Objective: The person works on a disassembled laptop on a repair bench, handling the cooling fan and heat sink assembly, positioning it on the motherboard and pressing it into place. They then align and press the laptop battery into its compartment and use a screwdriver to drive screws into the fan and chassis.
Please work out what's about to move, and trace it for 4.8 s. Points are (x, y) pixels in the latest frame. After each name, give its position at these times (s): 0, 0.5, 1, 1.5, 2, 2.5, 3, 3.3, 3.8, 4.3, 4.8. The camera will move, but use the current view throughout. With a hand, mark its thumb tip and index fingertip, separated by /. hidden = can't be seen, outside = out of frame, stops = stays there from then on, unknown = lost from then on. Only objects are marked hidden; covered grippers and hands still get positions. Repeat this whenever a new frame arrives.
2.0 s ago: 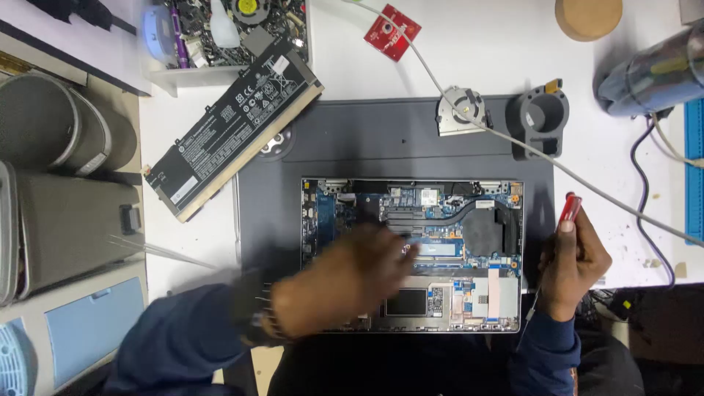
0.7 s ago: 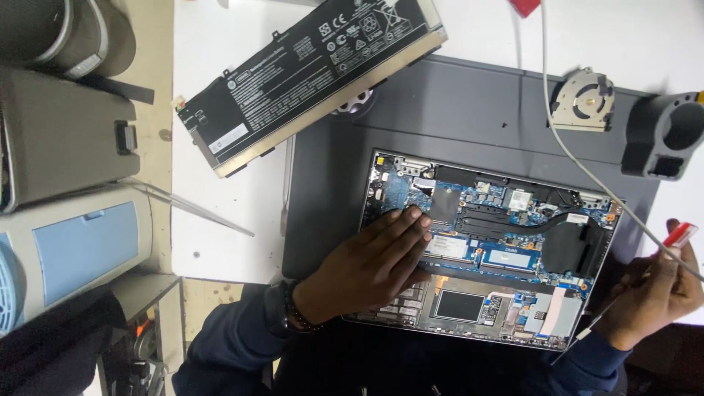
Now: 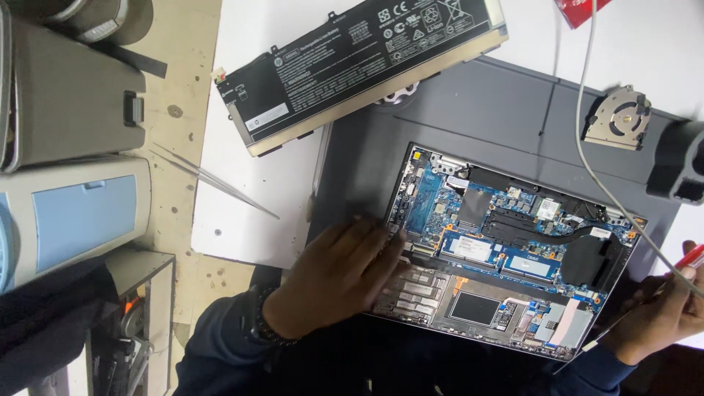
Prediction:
black laptop battery: (359, 63) (359, 63) (359, 63) (359, 63) (359, 63) (359, 63) (368, 48) (362, 36) (388, 339) (300, 357) (487, 382)
red-handled screwdriver: (645, 300) (646, 298) (635, 294) (631, 290) (621, 290) (613, 282) (599, 283) (601, 284) (576, 257) (473, 109) (484, 119)
left hand: (410, 273)/(403, 237) (408, 250)/(397, 228) (395, 235)/(404, 219) (392, 228)/(407, 218) (420, 283)/(407, 267) (417, 271)/(414, 259) (351, 154)/(319, 32) (331, 143)/(291, 20) outside/(336, 347) outside/(295, 331) outside/(428, 347)
right hand: (689, 269)/(691, 246) (688, 267)/(683, 245) (681, 268)/(686, 242) (691, 274)/(687, 247) (695, 291)/(691, 260) (699, 299)/outside (691, 293)/(699, 267) (687, 291)/(692, 264) (641, 320)/(650, 263) (494, 139)/(471, 113) outside/(600, 360)

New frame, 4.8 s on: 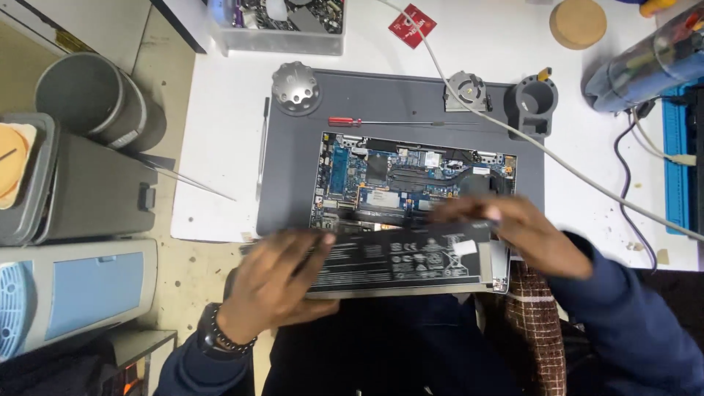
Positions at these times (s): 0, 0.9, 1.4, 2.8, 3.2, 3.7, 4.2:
black laptop battery: (380, 262) (391, 269) (270, 159) (264, 162) stops
laptop cooling fan: (466, 92) (466, 92) (457, 98) (456, 297) (432, 278) (457, 241) (464, 254)
left hand: (346, 306)/(327, 238) (357, 308)/(352, 232) (250, 203)/(223, 150) (436, 331)/(443, 253) (425, 306)/(435, 241) (475, 284)/(482, 216) (481, 287)/(502, 252)
right hand: (491, 214)/(442, 216) (492, 269)/(477, 251) (457, 113)/(454, 67) (463, 336)/(455, 330) (490, 307)/(481, 296) (484, 262)/(495, 236) (500, 259)/(508, 251)

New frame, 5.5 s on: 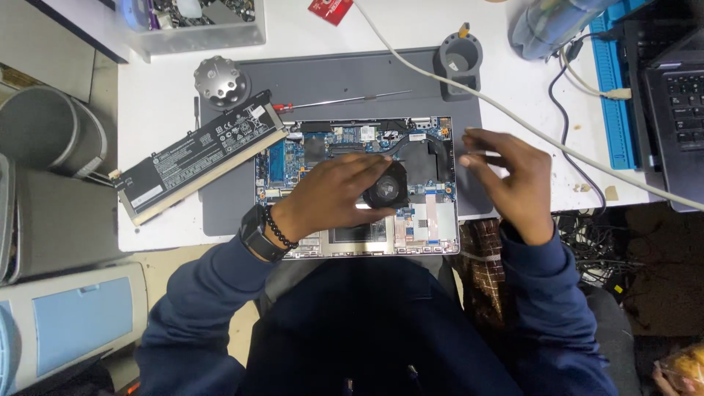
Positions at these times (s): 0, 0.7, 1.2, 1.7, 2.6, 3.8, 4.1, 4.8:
laptop cooling fan: (386, 186) (403, 179) (410, 164) (403, 167) (415, 162) stops
left hand: (393, 218)/(390, 164) (414, 207)/(406, 158) (417, 189)/(414, 145) (409, 193)/(405, 149) (419, 184)/(424, 141) (423, 185)/(418, 143) (424, 187)/(421, 144) (424, 187)/(424, 139)
right hand: (457, 161)/(467, 132) (441, 145)/(442, 138) (442, 155)/(430, 139) (429, 154)/(435, 141) (439, 148)/(444, 125) stops

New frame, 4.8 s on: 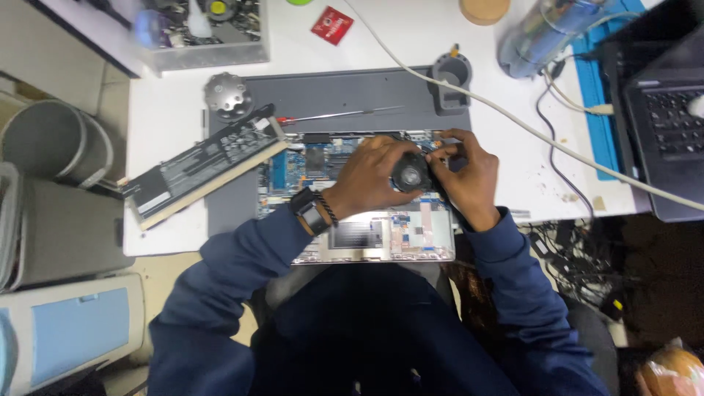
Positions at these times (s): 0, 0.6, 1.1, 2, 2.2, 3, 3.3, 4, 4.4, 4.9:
left hand: (419, 195)/(419, 149) (421, 196)/(416, 155) (425, 198)/(418, 163) (421, 194)/(419, 168) (426, 191)/(426, 164) (408, 193)/(416, 154) (410, 194)/(419, 151) (409, 192)/(420, 149) (409, 197)/(422, 141) (411, 195)/(421, 130)
right hand: (430, 158)/(442, 137) (433, 155)/(446, 132) (427, 157)/(437, 136) (429, 177)/(438, 139) (430, 159)/(437, 135) (445, 201)/(458, 174) (442, 192)/(449, 179) (441, 188)/(444, 179) (432, 189)/(432, 178) (431, 188)/(430, 180)

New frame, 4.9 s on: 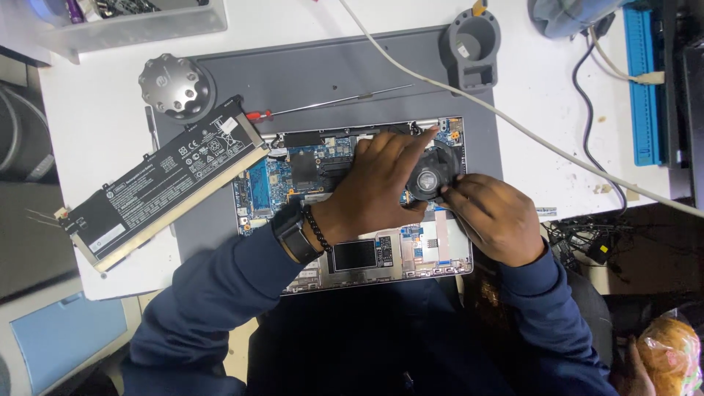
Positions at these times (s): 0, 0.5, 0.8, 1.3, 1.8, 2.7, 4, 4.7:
laptop cooling fan: (429, 178) (426, 180) (422, 189) (435, 190) (437, 209) (431, 182) (433, 183) (435, 205)
left hand: (421, 208)/(434, 134) (421, 206)/(428, 158) (418, 213)/(432, 167) (430, 208)/(427, 182) (424, 218)/(425, 163) (432, 218)/(434, 169) (428, 212)/(430, 171) (433, 190)/(426, 202)
right hand: (447, 205)/(445, 194) (435, 200)/(435, 191) (440, 220)/(431, 212) (461, 208)/(471, 165) (458, 218)/(462, 181) (448, 194)/(457, 172) (462, 198)/(470, 169) (456, 211)/(446, 180)

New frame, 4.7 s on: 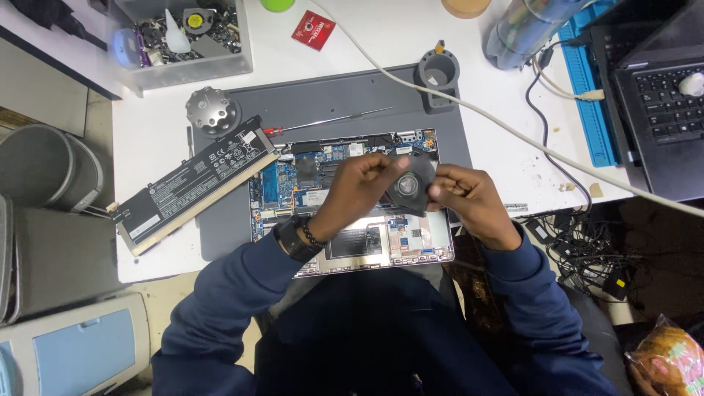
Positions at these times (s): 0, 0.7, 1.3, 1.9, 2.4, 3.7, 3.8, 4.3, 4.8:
laptop cooling fan: (410, 184) (400, 190) (389, 172) (393, 176) (404, 170) stops
left hand: (402, 162)/(401, 179) (394, 214)/(401, 156) (389, 197)/(393, 148) (392, 202)/(397, 153) (401, 193)/(403, 159) (412, 192)/(412, 171) (409, 195)/(412, 172) (399, 185)/(397, 185) (369, 162)/(390, 160)
right hand: (430, 191)/(421, 168) (422, 197)/(417, 176) (410, 164)/(427, 147) (417, 158)/(420, 152) (419, 157)/(421, 152) (421, 159)/(425, 155) (420, 159)/(425, 155) (422, 187)/(422, 182) (427, 197)/(421, 191)

